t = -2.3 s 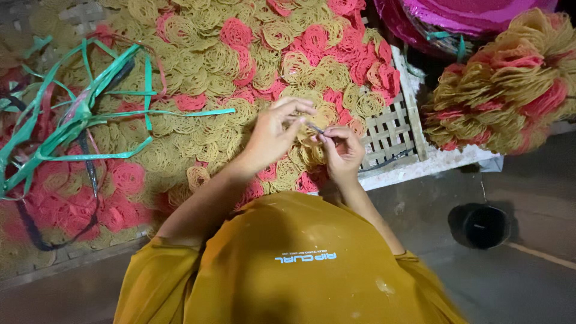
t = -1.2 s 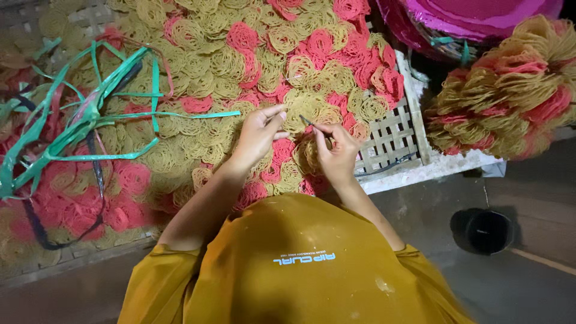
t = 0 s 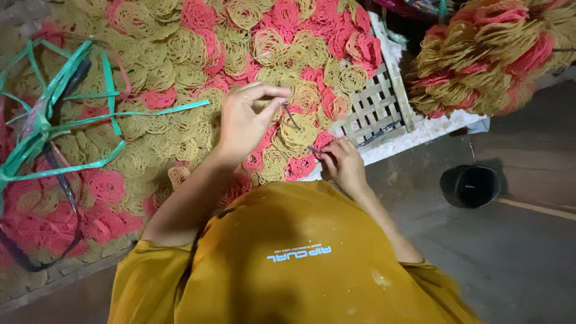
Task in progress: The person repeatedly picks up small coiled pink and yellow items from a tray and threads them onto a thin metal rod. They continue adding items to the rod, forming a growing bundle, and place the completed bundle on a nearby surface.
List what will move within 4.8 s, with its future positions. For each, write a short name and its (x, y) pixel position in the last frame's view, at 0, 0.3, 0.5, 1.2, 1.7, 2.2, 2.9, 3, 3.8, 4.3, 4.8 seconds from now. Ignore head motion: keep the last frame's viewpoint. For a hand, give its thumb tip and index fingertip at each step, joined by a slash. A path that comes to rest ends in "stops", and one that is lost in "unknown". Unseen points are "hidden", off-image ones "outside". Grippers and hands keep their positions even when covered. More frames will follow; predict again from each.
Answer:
dark threading strip with strung coils: (299, 137) (299, 129) (293, 122) (279, 125) (270, 132) (278, 130) (275, 130) (273, 129) (267, 127) (268, 122) (274, 120)
yellow coiled cracker: hidden hidden hidden hidden (245, 98) (271, 113) hidden hidden hidden hidden hidden
left hand: (283, 99)/(289, 89) (242, 107)/(244, 98) (222, 112)/(209, 88) (218, 102)/(219, 84) (235, 109)/(240, 93) (251, 106)/(264, 94) (224, 131)/(231, 116) (212, 117)/(221, 107) (232, 73)/(225, 55) (219, 58)/(221, 27) (186, 40)/(174, 2)
right hand: (323, 156)/(325, 151) (345, 131)/(346, 131) (334, 107)/(335, 106) (271, 103)/(269, 98) (253, 107)/(255, 105) (287, 113)/(276, 104) (270, 112)/(268, 107) (262, 115)/(261, 112) (259, 109)/(261, 107) (263, 103)/(262, 101) (273, 101)/(273, 98)

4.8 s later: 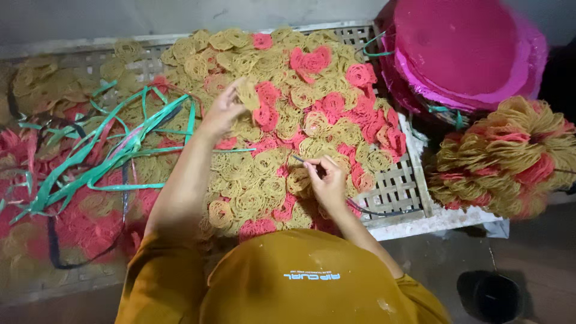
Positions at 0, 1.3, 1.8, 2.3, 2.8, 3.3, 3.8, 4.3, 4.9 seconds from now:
dark threading strip with strung coils: (302, 180) (298, 179) (297, 186) (294, 183) (301, 186) (297, 186) (294, 187) (321, 193) (399, 171)
pink coiled cracker: (265, 116) (267, 136) (280, 161) (286, 166) (292, 178) (291, 182) hidden hidden hidden
pink coiled cracker: hidden hidden hidden hidden hidden (273, 157) (285, 160) (285, 176) (390, 168)
left hand: (249, 105)/(248, 79) (257, 138)/(258, 126) (278, 165)/(284, 148) (277, 161)/(283, 154) (274, 181)/(288, 156) (262, 155)/(272, 151) (273, 166)/(281, 156) (272, 164)/(280, 155) (336, 157)/(345, 150)
right hand: (305, 164)/(306, 162) (299, 157)/(301, 156) (294, 161)/(297, 160) (300, 168)/(295, 163) (301, 166)/(298, 165) (290, 169)/(290, 168) (285, 168)/(287, 168) (342, 202)/(348, 201) (428, 172)/(425, 177)

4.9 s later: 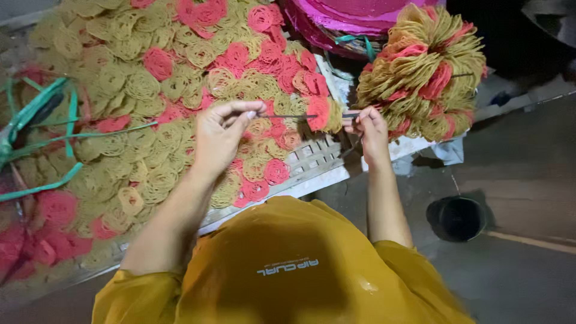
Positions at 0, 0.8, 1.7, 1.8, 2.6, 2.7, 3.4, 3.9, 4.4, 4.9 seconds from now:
dark threading strip with strung coils: (326, 115) (327, 140) (327, 139) (328, 139) (334, 138) (335, 137) (330, 138) (329, 138) (332, 136) (336, 137)
yellow coiled cracker: hidden hidden hidden hidden hidden hidden (259, 118) (268, 125) (288, 136) hidden
left hand: (252, 114)/(259, 104) (270, 134)/(268, 119) (264, 133)/(270, 120) (263, 132)/(276, 124) (277, 118)/(270, 100) (263, 124)/(254, 95) (256, 120)/(256, 110) (259, 130)/(265, 120) (284, 130)/(289, 124) (300, 108)/(305, 87)
right hand: (362, 110)/(359, 116) (292, 128)/(285, 134) (277, 138)/(281, 139) (280, 137)/(283, 137) (298, 134)/(293, 134) (297, 135)/(293, 133) (277, 132)/(279, 131) (277, 134)/(279, 133) (297, 131)/(295, 119) (304, 121)/(295, 121)

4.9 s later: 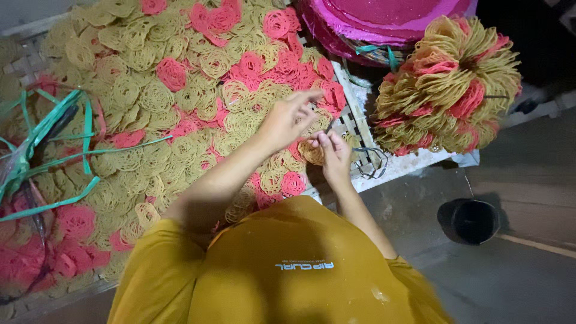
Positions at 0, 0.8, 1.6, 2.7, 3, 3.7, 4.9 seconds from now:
yellow coiled cracker: hidden (286, 117) (307, 148) hidden hidden hidden hidden
yellow coiled cracker: (320, 119) (320, 119) (320, 119) (293, 112) (303, 127) hidden hidden
left hand: (315, 118)/(321, 96) (278, 115)/(282, 107) (295, 137)/(310, 128) (287, 114)/(288, 99) (292, 128)/(302, 117) (261, 108)/(253, 84) (294, 136)/(296, 131)
right hand: (318, 130)/(309, 129) (302, 133)/(304, 133) (318, 138)/(315, 129) (302, 135)/(303, 137) (304, 136)/(302, 137) (315, 138)/(309, 136) (304, 141)/(303, 138)

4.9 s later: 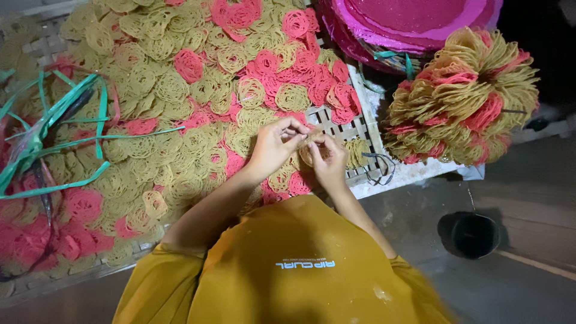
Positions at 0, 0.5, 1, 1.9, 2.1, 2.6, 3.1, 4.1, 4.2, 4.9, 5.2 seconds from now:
yellow coiled cracker: (292, 97) (293, 101) (294, 105) (306, 133) (308, 136) (312, 141) (310, 154) hidden hidden hidden hidden
pale yellow coiled cracker: (250, 92) (250, 92) (250, 92) (250, 92) (250, 92) (250, 92) (250, 92) (284, 132) (287, 133) (298, 139) (309, 153)
left hand: (303, 136)/(306, 132) (287, 109)/(312, 88) (288, 110)/(295, 105) (297, 131)/(309, 123) (300, 137)/(306, 129) (300, 143)/(310, 136) (307, 125)/(312, 113) (277, 131)/(285, 124) (279, 135)/(287, 128) (289, 137)/(298, 130) (308, 140)/(317, 134)

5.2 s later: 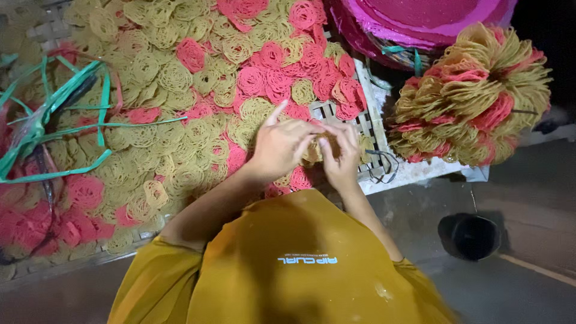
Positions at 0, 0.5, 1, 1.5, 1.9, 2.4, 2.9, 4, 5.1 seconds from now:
yellow coiled cracker: hidden hidden (284, 118) (307, 125) hidden hidden hidden hidden hidden
pink coiled cracker: (251, 81) (251, 81) (251, 81) (251, 81) (251, 81) (253, 81) (294, 117) (309, 143) (302, 145)
left hand: (311, 136)/(320, 130) (207, 74)/(206, 60) (276, 120)/(282, 112) (298, 124)/(307, 116) (322, 134)/(333, 126) (254, 82)/(255, 72) (282, 113)/(296, 101) (310, 129)/(320, 120) (285, 120)/(287, 107)
right hand: (323, 139)/(325, 131) (316, 139)/(314, 131) (305, 134)/(307, 128) (312, 131)/(313, 127) (323, 138)/(323, 132) (314, 134)/(315, 129) (303, 130)/(304, 132) (314, 135)/(313, 131) (307, 130)/(306, 130)

